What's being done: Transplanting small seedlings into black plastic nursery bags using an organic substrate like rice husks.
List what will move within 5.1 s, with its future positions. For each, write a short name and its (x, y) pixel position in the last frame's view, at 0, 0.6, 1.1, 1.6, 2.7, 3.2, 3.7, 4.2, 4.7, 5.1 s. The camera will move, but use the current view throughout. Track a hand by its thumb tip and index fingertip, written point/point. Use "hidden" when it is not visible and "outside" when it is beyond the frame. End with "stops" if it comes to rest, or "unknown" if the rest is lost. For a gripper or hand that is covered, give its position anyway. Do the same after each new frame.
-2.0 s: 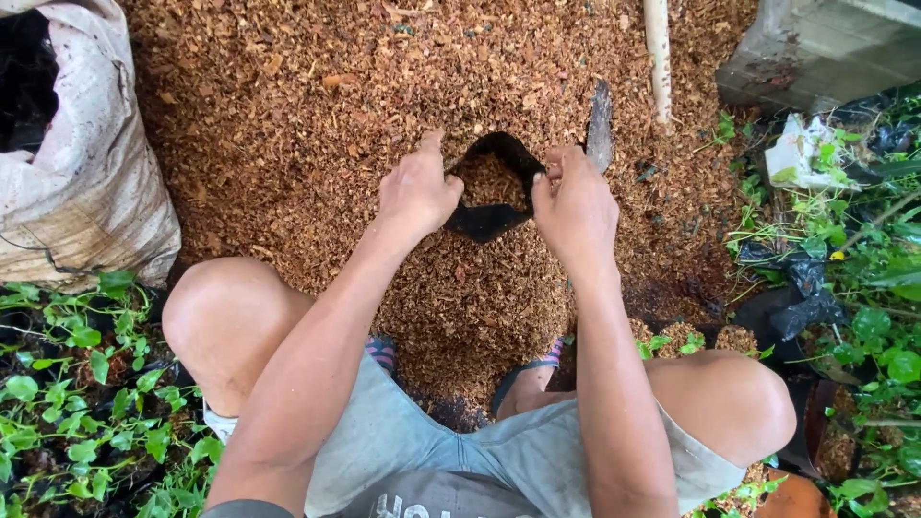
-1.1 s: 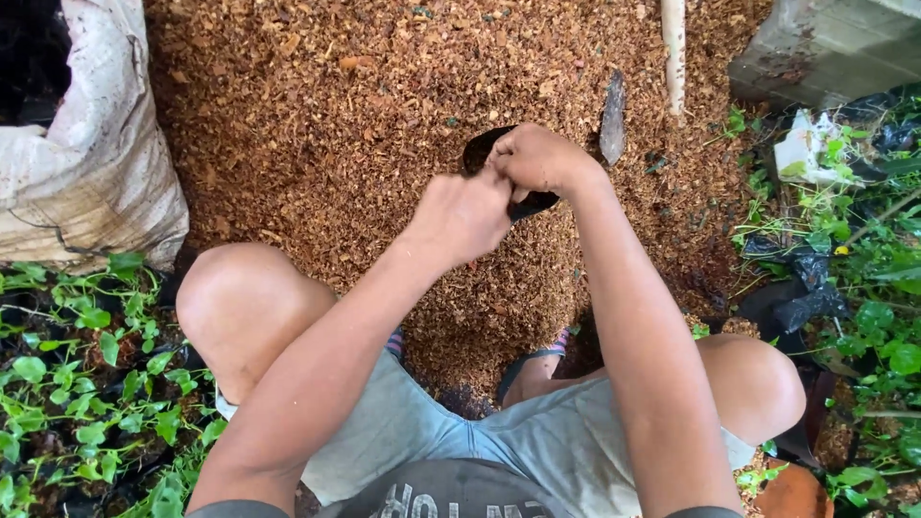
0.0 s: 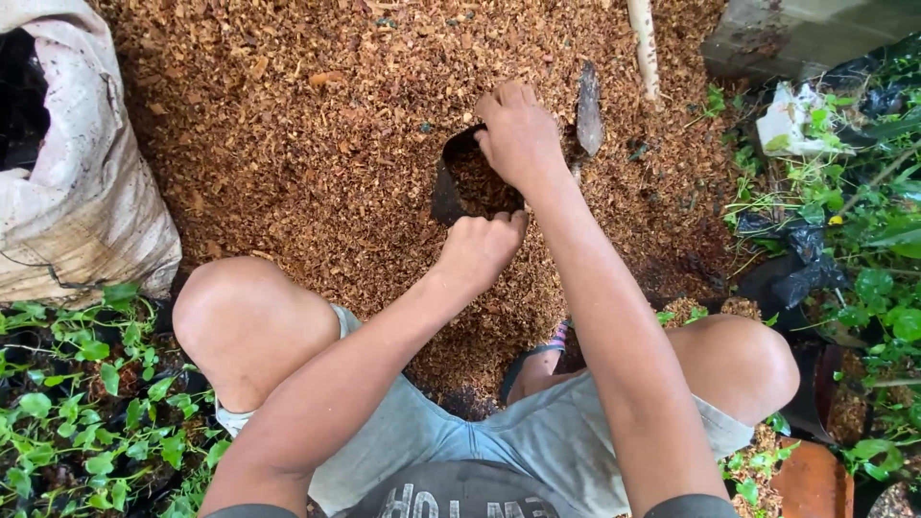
large black plastic nursery bag: (479, 178) (492, 194) (489, 188) (496, 152) (491, 156) (487, 164) (505, 182) (506, 191) (504, 200) (512, 194)
left hand: (497, 233)/(504, 217) (477, 225)/(490, 216) (413, 234)/(417, 200) (467, 212)/(453, 187) (456, 214)/(443, 196) (454, 222)/(435, 190) (462, 138)/(442, 147) (469, 182)/(454, 150) (481, 209)/(468, 170) (480, 207)/(469, 165)
right hand: (492, 128)/(495, 108) (523, 152)/(529, 154) (544, 216)/(536, 212) (489, 224)/(508, 196) (493, 225)/(493, 225) (492, 232)/(496, 220) (569, 172)/(562, 176) (551, 191)/(559, 168) (531, 186)/(538, 169) (508, 214)/(499, 208)

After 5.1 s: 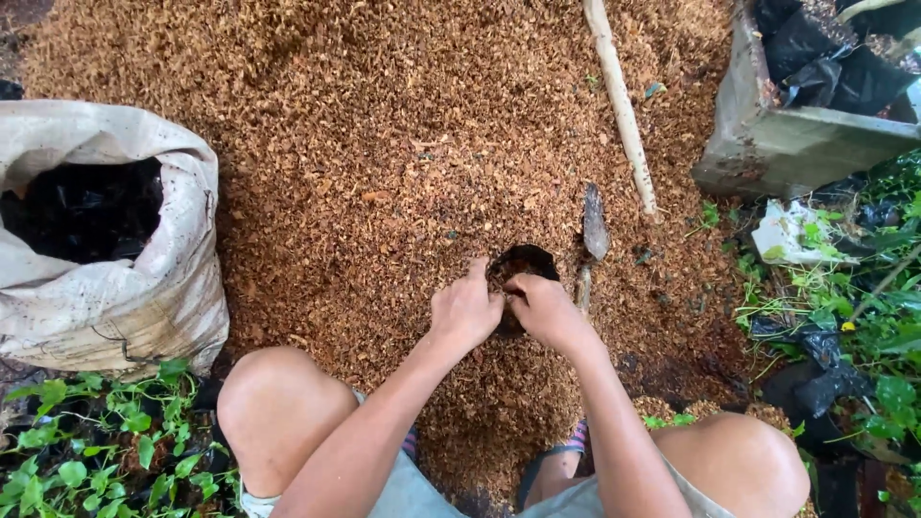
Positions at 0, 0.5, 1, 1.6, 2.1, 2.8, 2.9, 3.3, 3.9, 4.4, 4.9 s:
green seedling with soil root ball: hidden hidden hidden hidden hidden hidden hidden hidden (220, 336) (493, 230) (528, 245)
small black plastic seedling bag: hidden hidden hidden hidden hidden hidden hidden hidden (225, 301) (485, 215) (500, 233)
left hand: (494, 295)/(484, 260) (488, 293)/(483, 254) (489, 296)/(496, 285) (500, 315)/(504, 314) (309, 237)/(318, 223) (269, 431)/(257, 426) (269, 437)/(254, 431) (260, 458)/(239, 454) (242, 286)/(215, 267) (468, 183)/(469, 196) (500, 226)/(472, 203)
right hand: (519, 300)/(511, 295) (505, 308)/(508, 319) (507, 301)/(494, 301) (503, 294)/(497, 301) (640, 252)/(630, 246) (647, 288)/(637, 274) (649, 285)/(640, 272) (581, 275)/(572, 251) (552, 256)/(540, 242) (526, 237)/(534, 203) (570, 240)/(573, 206)

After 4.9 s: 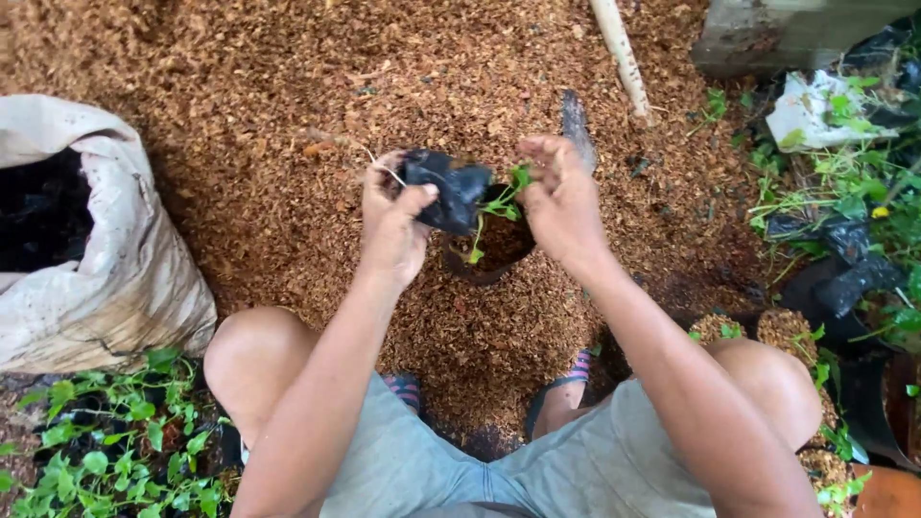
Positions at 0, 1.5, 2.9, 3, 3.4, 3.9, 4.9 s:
green seedling with soil root ball: (481, 201) (479, 218) (455, 174) (456, 176) (501, 154) (526, 146) (511, 156)
small black plastic seedling bag: (445, 191) (449, 199) (437, 176) (438, 180) (460, 169) (487, 157) (465, 172)
left hand: (439, 185)/(407, 159) (433, 184)/(426, 169) (400, 161)/(415, 175) (402, 161)/(419, 178) (421, 169)/(436, 164) (468, 198)/(441, 157) (419, 187)/(414, 174)
right hand: (534, 185)/(530, 143) (498, 182)/(503, 180) (488, 202)/(490, 169) (475, 212)/(485, 185) (506, 166)/(512, 183) (537, 154)/(531, 163) (521, 153)/(518, 166)

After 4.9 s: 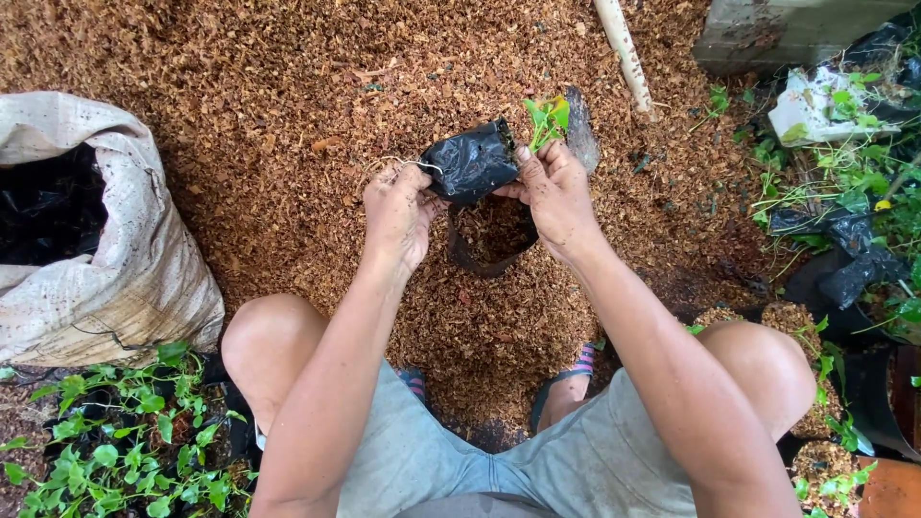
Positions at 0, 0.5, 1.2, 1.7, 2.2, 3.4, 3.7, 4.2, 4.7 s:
green seedling with soil root ball: (514, 147) (524, 140) (587, 129) (527, 161) (523, 183) (521, 187) (501, 194) (492, 198) (492, 206)
small black plastic seedling bag: (469, 163) (453, 161) (427, 272) hidden hidden hidden hidden hidden hidden
left hand: (424, 178)/(419, 166) (404, 166)/(392, 156) (398, 243)/(402, 234) (55, 58)/(57, 50) (471, 230)/(476, 211) (471, 226)/(468, 204) (478, 246)/(467, 229) (454, 225)/(456, 191) (476, 231)/(473, 199)
right hand: (523, 143)/(520, 156) (544, 128)/(537, 136) (621, 123)/(618, 128) (546, 150)/(552, 162) (545, 176)/(550, 180) (545, 176)/(551, 181) (518, 188)/(529, 189) (506, 198)/(513, 203) (499, 227)/(499, 205)

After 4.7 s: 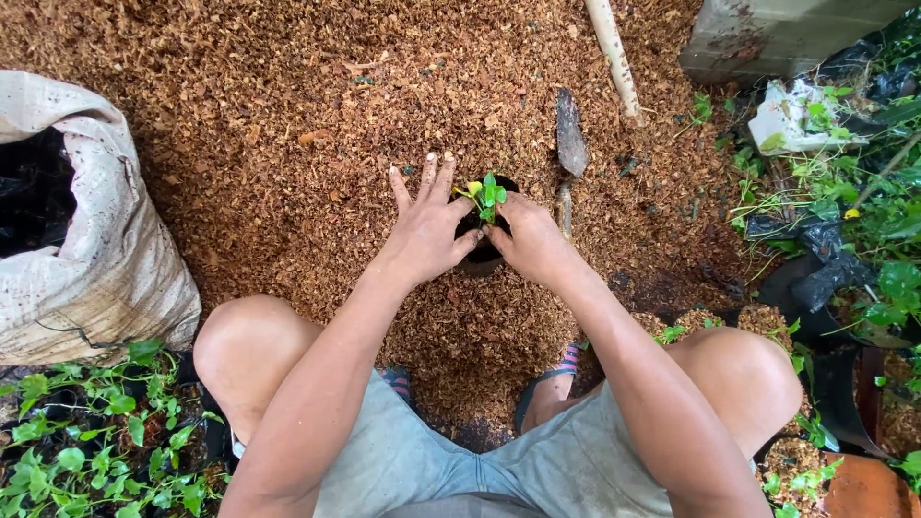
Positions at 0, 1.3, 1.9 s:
right hand: (492, 231)/(493, 209) (496, 231)/(496, 197) (509, 202)/(497, 186)

